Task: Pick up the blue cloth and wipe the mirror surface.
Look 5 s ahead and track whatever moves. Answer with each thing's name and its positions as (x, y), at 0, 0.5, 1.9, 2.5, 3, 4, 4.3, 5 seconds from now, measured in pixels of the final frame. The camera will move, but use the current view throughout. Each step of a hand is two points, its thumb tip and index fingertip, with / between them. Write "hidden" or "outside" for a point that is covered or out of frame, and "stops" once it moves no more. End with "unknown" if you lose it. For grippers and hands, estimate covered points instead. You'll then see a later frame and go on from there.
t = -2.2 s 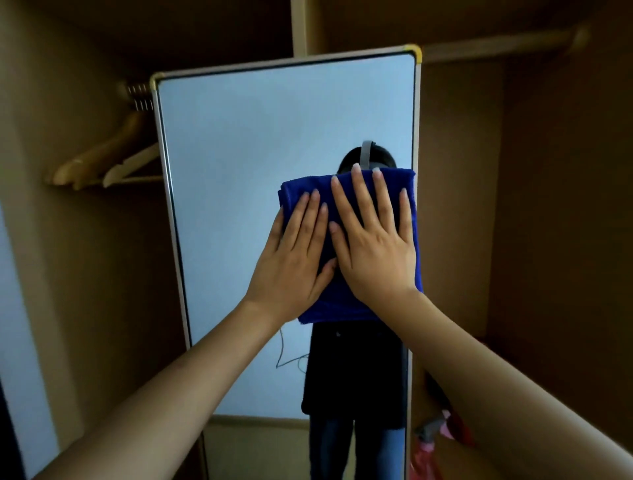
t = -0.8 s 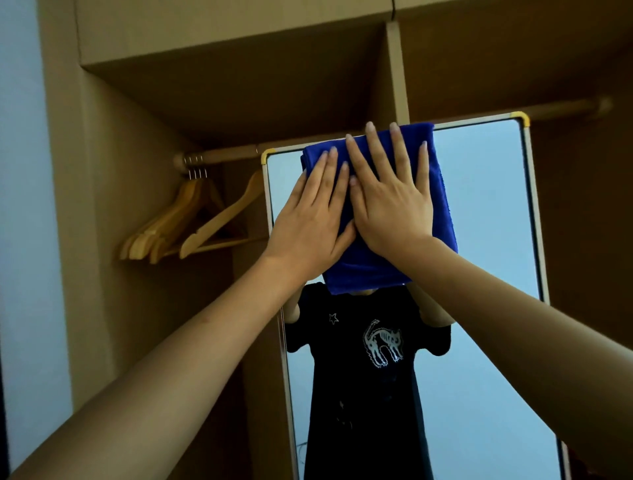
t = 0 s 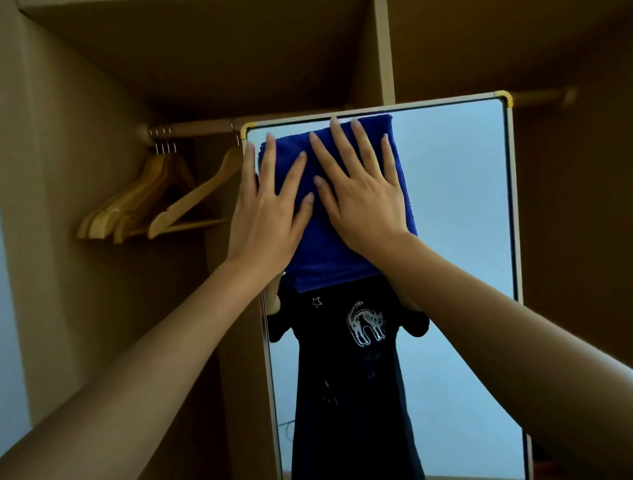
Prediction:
blue cloth: (334, 203) (366, 240) outside outside outside outside outside outside
left hand: (310, 193)/(294, 151) (340, 217)/(315, 193) outside outside outside outside outside outside
right hand: (319, 176)/(320, 133) (368, 211)/(429, 169) outside outside outside outside outside outside

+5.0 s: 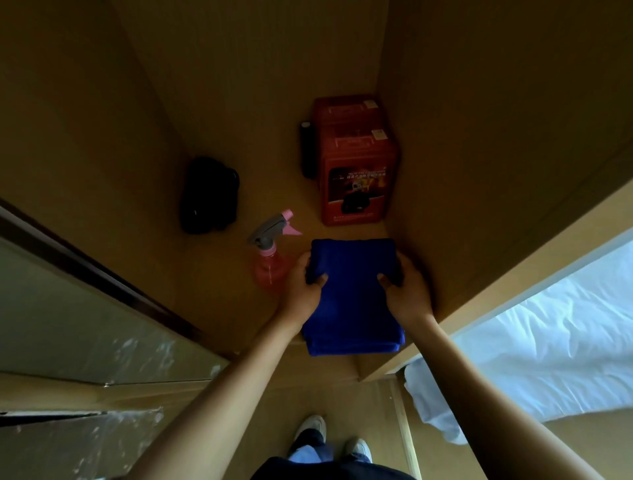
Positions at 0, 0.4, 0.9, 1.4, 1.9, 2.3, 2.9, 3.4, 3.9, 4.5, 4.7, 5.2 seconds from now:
blue cloth: (353, 296) (345, 309) (197, 479) hidden hidden hidden hidden hidden hidden hidden hidden hidden
left hand: (327, 273)/(326, 252) (315, 289)/(297, 262) outside/(19, 449) unknown
right hand: (380, 274)/(391, 247) (374, 281)/(388, 252) (270, 410)/(303, 336) unknown

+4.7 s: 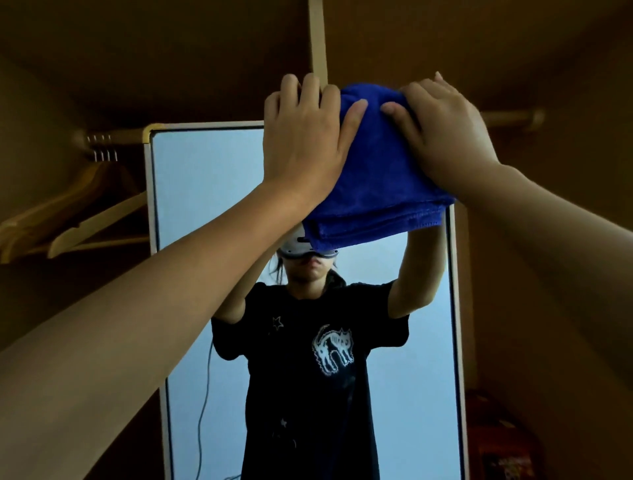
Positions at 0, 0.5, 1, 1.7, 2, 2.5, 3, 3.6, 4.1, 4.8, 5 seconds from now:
blue cloth: (376, 168) (389, 166) (376, 175) (340, 174) (270, 178) (211, 178) (204, 183) (172, 272) (152, 348) (165, 411) (158, 411)
left hand: (356, 99)/(326, 103) (382, 91)/(346, 91) (376, 96)/(345, 98) (137, 163)/(167, 183) (132, 173)/(165, 198) (98, 214)/(123, 243) (102, 228)/(152, 221) (107, 252)/(142, 274) (129, 284)/(148, 296) (148, 330)/(165, 353) (140, 336)/(172, 344)
right hand: (389, 98)/(400, 102) (408, 94)/(417, 103) (387, 97)/(383, 84) (303, 119)/(341, 102) (223, 120)/(258, 106) (130, 123)/(196, 106) (154, 155)/(159, 90) (163, 239)/(150, 181) (177, 309)/(162, 265) (188, 393)/(170, 357) (168, 397)/(165, 363)

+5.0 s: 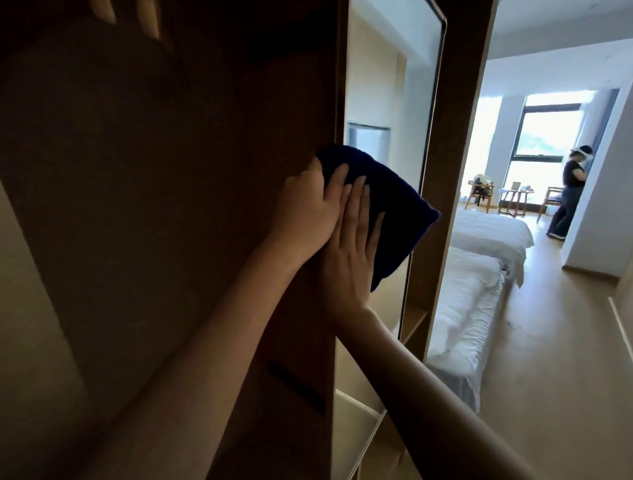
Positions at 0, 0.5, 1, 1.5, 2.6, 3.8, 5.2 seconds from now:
blue cloth: (368, 218) (361, 292) (361, 274) (359, 336) outside outside outside
left hand: (342, 161)/(342, 173) (343, 247)/(342, 261) (342, 225)/(338, 246) (339, 301)/(340, 316) (334, 471)/(333, 473) outside outside
right hand: (315, 230)/(351, 187) (307, 305)/(339, 265) (312, 285)/(338, 249) (304, 353)/(336, 316) (313, 479)/outside outside (368, 457)/(355, 449)

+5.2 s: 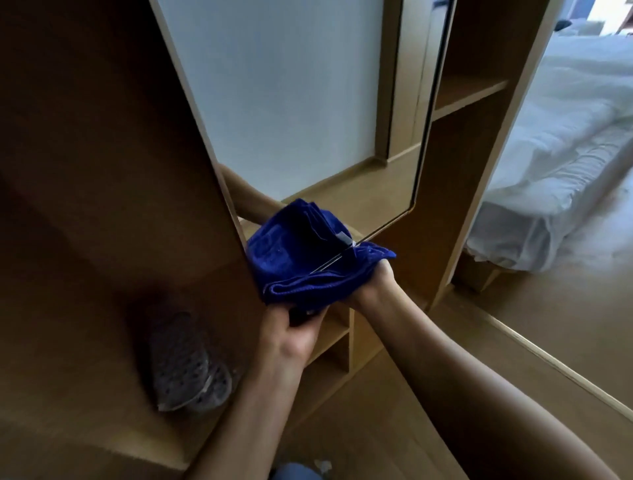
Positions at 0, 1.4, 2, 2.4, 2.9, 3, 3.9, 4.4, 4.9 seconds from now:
blue cloth: (321, 282) (353, 223) (389, 204) (371, 216) (392, 206) (383, 212) (409, 174) (428, 124) (440, 44)
left hand: (292, 282)/(301, 270) (351, 219)/(338, 219) (387, 200)/(375, 200) (369, 214)/(363, 211) (389, 205)/(383, 210) (378, 212)/(375, 214) (411, 178)/(415, 175) (433, 110)/(441, 117) (432, 42)/(452, 50)
right hand: (346, 248)/(333, 243) (384, 193)/(351, 207) (408, 191)/(388, 201) (395, 198)/(365, 213) (405, 194)/(389, 200) (393, 194)/(379, 206) (425, 154)/(421, 150) (439, 114)/(430, 112) (460, 17)/(445, 13)

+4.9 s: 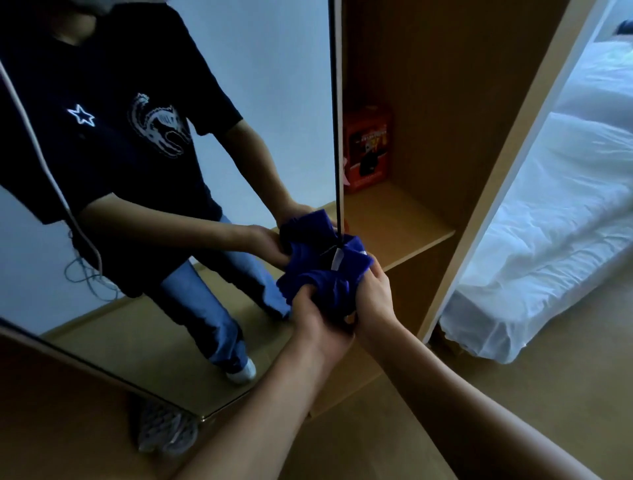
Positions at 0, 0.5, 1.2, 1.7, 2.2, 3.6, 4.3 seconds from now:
blue cloth: (331, 279) (331, 258) (335, 228) (357, 171) (359, 164) outside outside
left hand: (322, 282)/(346, 278) (315, 268)/(332, 276) (371, 249)/(321, 242) (333, 178)/(333, 111) (361, 168)/(326, 92) outside outside
right hand: (351, 259)/(344, 248) (357, 215)/(340, 214) (350, 184)/(336, 170) (353, 138)/(323, 110) (355, 110)/(319, 74) outside outside

